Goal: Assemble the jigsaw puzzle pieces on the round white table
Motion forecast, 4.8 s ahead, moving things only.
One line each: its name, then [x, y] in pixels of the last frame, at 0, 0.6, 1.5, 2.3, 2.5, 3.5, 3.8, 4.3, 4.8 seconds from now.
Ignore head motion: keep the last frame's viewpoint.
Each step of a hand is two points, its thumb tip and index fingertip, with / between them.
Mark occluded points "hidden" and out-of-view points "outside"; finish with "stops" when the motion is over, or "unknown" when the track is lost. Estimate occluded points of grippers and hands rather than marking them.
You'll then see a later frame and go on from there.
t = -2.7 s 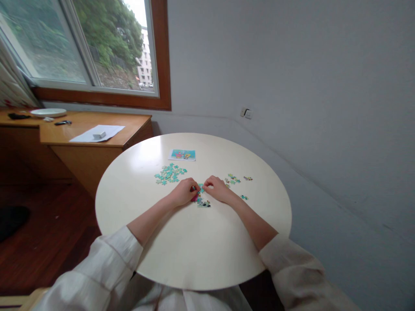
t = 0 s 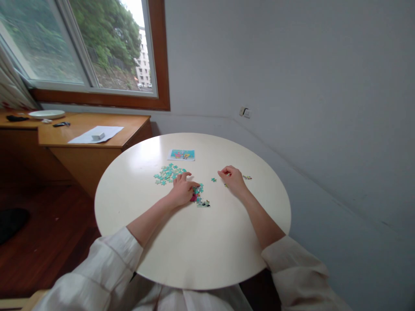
black and yellow puzzle piece: [249, 178] [249, 178] [249, 178] [249, 178] [249, 178] [249, 178] [238, 179] [230, 178] [222, 180]
right hand: [219, 171]/[222, 177] [224, 172]/[223, 173] [244, 177]/[238, 176] [251, 177]/[246, 173] [249, 179]/[245, 176] [253, 179]/[249, 176] [241, 179]/[235, 177] [230, 177]/[226, 175] [215, 183]/[213, 179]

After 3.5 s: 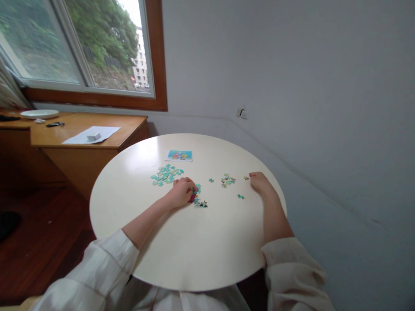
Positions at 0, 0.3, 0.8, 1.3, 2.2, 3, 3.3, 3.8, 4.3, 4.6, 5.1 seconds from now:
black and yellow puzzle piece: [246, 178] [237, 179] [229, 177] [221, 180] hidden [221, 181] stops
right hand: [252, 179]/[247, 176] [239, 179]/[233, 177] [229, 177]/[224, 175] [214, 183]/[212, 179] [212, 184]/[210, 181] [212, 184]/[209, 182] [212, 184]/[210, 183] [212, 185]/[211, 184] [212, 185]/[211, 183] [215, 180]/[212, 180] [216, 184]/[216, 181]

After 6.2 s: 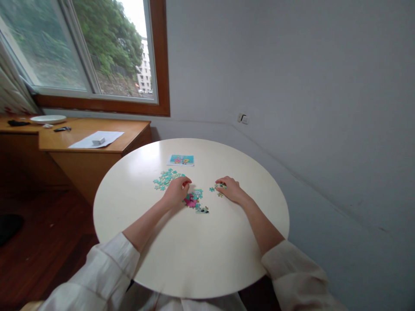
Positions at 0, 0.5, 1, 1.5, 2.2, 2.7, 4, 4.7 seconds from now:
black and yellow puzzle piece: [221, 186] [221, 186] [221, 186] [217, 185] [211, 183] [199, 188] [215, 179] [221, 185]
left hand: [188, 183]/[192, 184] [188, 184]/[192, 184] [188, 184]/[192, 184] [189, 185]/[194, 185] [189, 186]/[194, 186] [200, 191]/[201, 190] [198, 191]/[193, 196] [198, 188]/[191, 194]
right hand: [217, 188]/[216, 184] [217, 189]/[217, 185] [217, 189]/[218, 184] [217, 185]/[215, 183] [213, 182]/[211, 184] [200, 189]/[198, 189] [217, 176]/[214, 176] [223, 182]/[218, 183]

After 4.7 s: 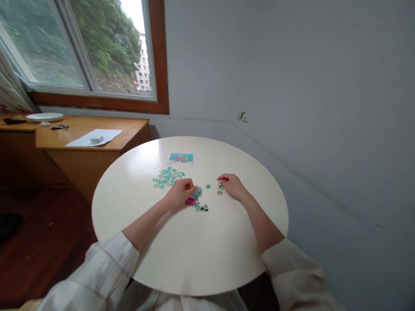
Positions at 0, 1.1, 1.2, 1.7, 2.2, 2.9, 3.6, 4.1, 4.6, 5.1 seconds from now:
black and yellow puzzle piece: [220, 183] [233, 185] [233, 185] hidden hidden hidden hidden hidden [234, 186] [234, 186]
yellow-green puzzle piece: [227, 178] [227, 178] [227, 178] [227, 178] [227, 179] [227, 180] [227, 180] [227, 177] [234, 172] [234, 173]
right hand: [222, 181]/[217, 182] [237, 183]/[233, 184] [237, 183]/[233, 183] [232, 180]/[227, 178] [225, 181]/[226, 180] [226, 181]/[226, 180] [227, 181]/[226, 180] [227, 179]/[224, 177] [233, 169]/[233, 170] [232, 169]/[231, 170]

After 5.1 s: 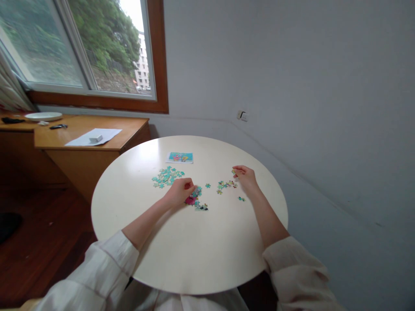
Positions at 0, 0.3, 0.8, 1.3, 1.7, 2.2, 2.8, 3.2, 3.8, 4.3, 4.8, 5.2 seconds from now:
yellow-green puzzle piece: [234, 172] [233, 174] [228, 176] [228, 177] [237, 180] [238, 186] [239, 185] [239, 185] [237, 185] [237, 185] [236, 185] [223, 182]
right hand: [233, 168]/[232, 169] [231, 170]/[229, 171] [225, 175]/[226, 177] [227, 174]/[225, 175] [235, 176]/[234, 176] [236, 183]/[235, 181] [238, 181]/[237, 182] [238, 184]/[238, 184] [235, 188]/[236, 185] [236, 189]/[237, 185] [234, 190]/[237, 185] [220, 188]/[224, 186]

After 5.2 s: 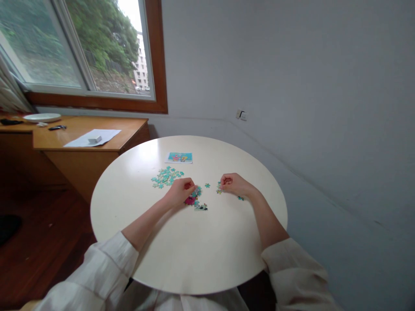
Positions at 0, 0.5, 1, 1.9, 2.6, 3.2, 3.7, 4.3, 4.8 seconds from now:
yellow-green puzzle piece: [222, 182] [224, 178] [221, 183] [213, 182] [200, 188] stops
right hand: [219, 188]/[223, 186] [224, 177]/[223, 176] [224, 181]/[218, 183] [213, 181]/[212, 184] [201, 188]/[198, 191] [203, 189]/[199, 180] [202, 189]/[203, 187] stops

